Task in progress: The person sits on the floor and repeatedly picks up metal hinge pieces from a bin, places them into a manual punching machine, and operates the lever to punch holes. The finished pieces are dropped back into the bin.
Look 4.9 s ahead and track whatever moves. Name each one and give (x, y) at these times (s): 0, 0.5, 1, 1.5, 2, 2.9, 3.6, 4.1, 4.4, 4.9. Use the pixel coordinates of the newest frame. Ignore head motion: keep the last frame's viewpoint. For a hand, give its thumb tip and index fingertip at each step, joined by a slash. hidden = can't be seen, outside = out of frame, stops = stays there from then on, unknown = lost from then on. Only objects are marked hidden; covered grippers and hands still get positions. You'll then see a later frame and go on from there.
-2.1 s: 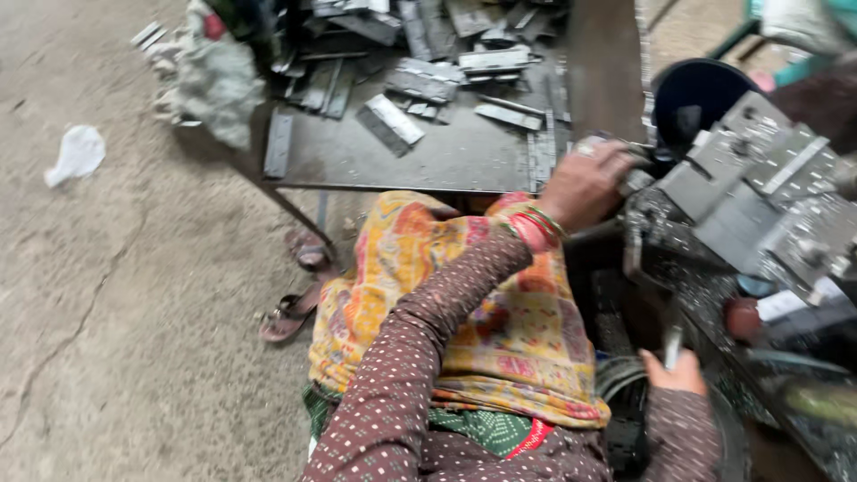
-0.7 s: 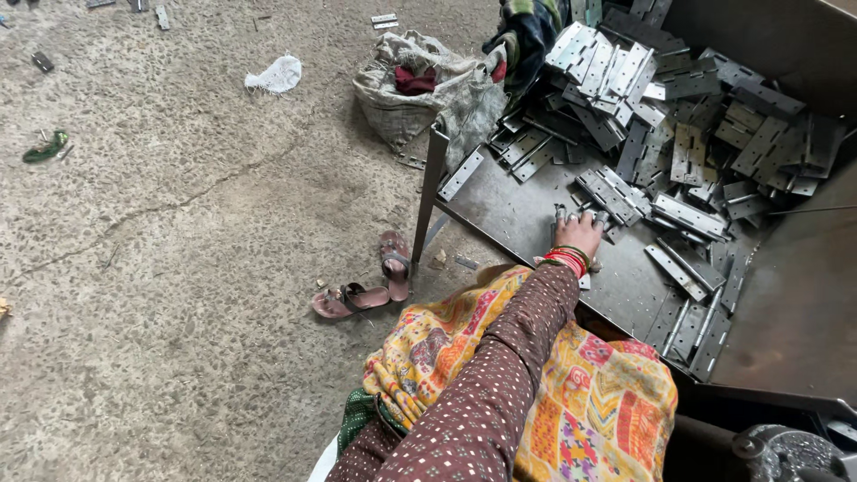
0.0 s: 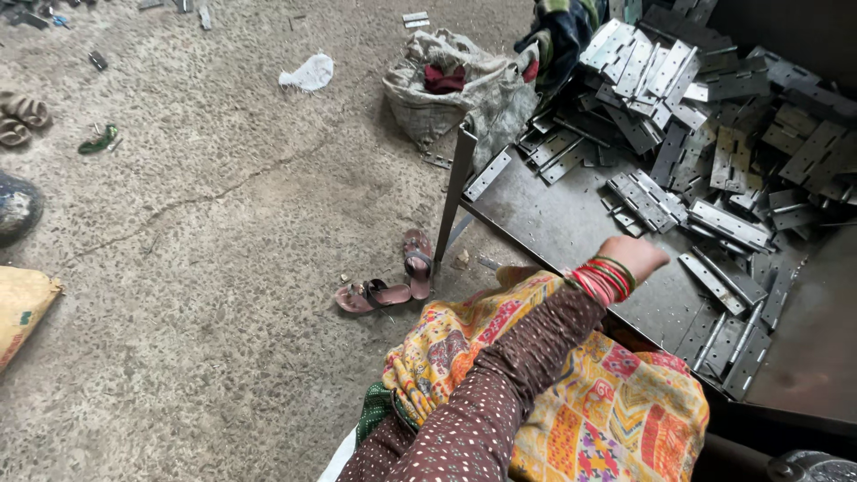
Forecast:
left hand: (657, 258)/(665, 256) (615, 292)/(622, 291) outside outside outside outside outside outside outside outside

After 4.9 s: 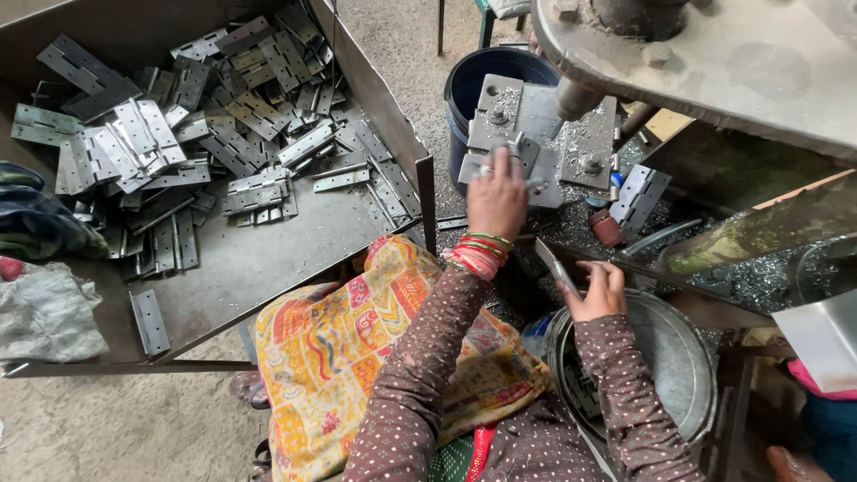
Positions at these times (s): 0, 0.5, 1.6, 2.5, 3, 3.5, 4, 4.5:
steel butt hinge: (529, 161) (535, 161) (536, 146) (543, 110) stops
steel butt hinge: (254, 199) (254, 199) (254, 199) (254, 199) (254, 199) (254, 199) (268, 194) (275, 192)
bent metal machine lever: (558, 270) (560, 269) (554, 284) (558, 282) (592, 269) (640, 276) (650, 278) (643, 279)
left hand: (529, 179)/(510, 161) (537, 200)/(529, 188) (531, 198)/(527, 186) (538, 160)/(535, 156) (486, 194)/(480, 171) (277, 192)/(274, 173) (288, 218)/(279, 190) (283, 223)/(264, 191)
right hand: (561, 286)/(585, 265) (558, 291)/(580, 269) (542, 305)/(569, 291) (545, 302)/(572, 292) (574, 286)/(599, 278) (649, 271)/(670, 266) (658, 275)/(677, 272) (654, 278)/(669, 275)

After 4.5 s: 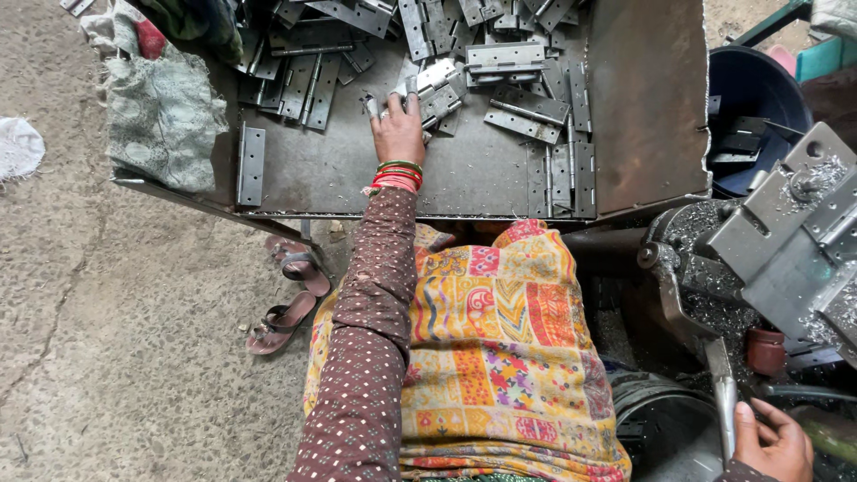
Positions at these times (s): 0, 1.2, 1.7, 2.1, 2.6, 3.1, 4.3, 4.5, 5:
steel butt hinge: (841, 230) (841, 230) (841, 230) (841, 230) (855, 208) outside hidden hidden hidden
steel butt hinge: (418, 88) (517, 157) (806, 284) (791, 306) (800, 285) (799, 268) (838, 233) (848, 221) (805, 289)
bent metal machine lever: (724, 402) (686, 372) (664, 350) (659, 351) (636, 348) (656, 335) (648, 339) (618, 352) (664, 353)
left hand: (406, 123)/(410, 77) (481, 165)/(462, 148) (683, 298)/(712, 259) (679, 309)/(685, 282) (704, 286)/(703, 269) (708, 275)/(705, 262) (724, 243)/(722, 236) (729, 233)/(724, 228) (691, 299)/(693, 287)
right hand: (740, 410)/(756, 416) (696, 392)/(709, 387) (662, 371)/(678, 366) (655, 368)/(677, 363) (612, 361)/(652, 359) (625, 358)/(662, 361) (619, 362)/(651, 369) (601, 360)/(628, 365) (660, 365)/(709, 364)

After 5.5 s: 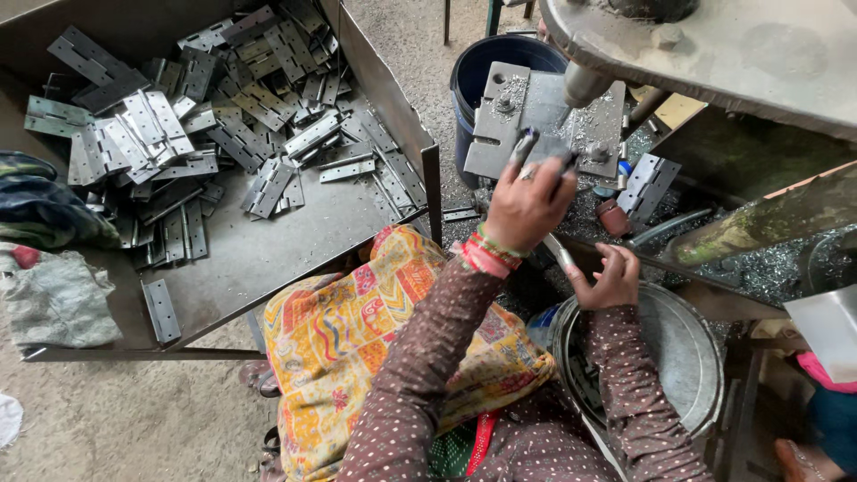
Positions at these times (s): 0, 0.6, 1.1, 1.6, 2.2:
steel butt hinge: (546, 154) (541, 165) (542, 152) (544, 134) (550, 119)
bent metal machine lever: (561, 257) (562, 257) (555, 278) stops
left hand: (565, 182)/(561, 172) (544, 200)/(525, 175) (537, 182)/(530, 168) (545, 169)/(537, 163) (543, 167)/(540, 158)
right hand: (569, 267)/(601, 244) (568, 272)/(595, 250) (543, 296)/(565, 288) (547, 296)/(574, 283) (549, 298)/(574, 287)

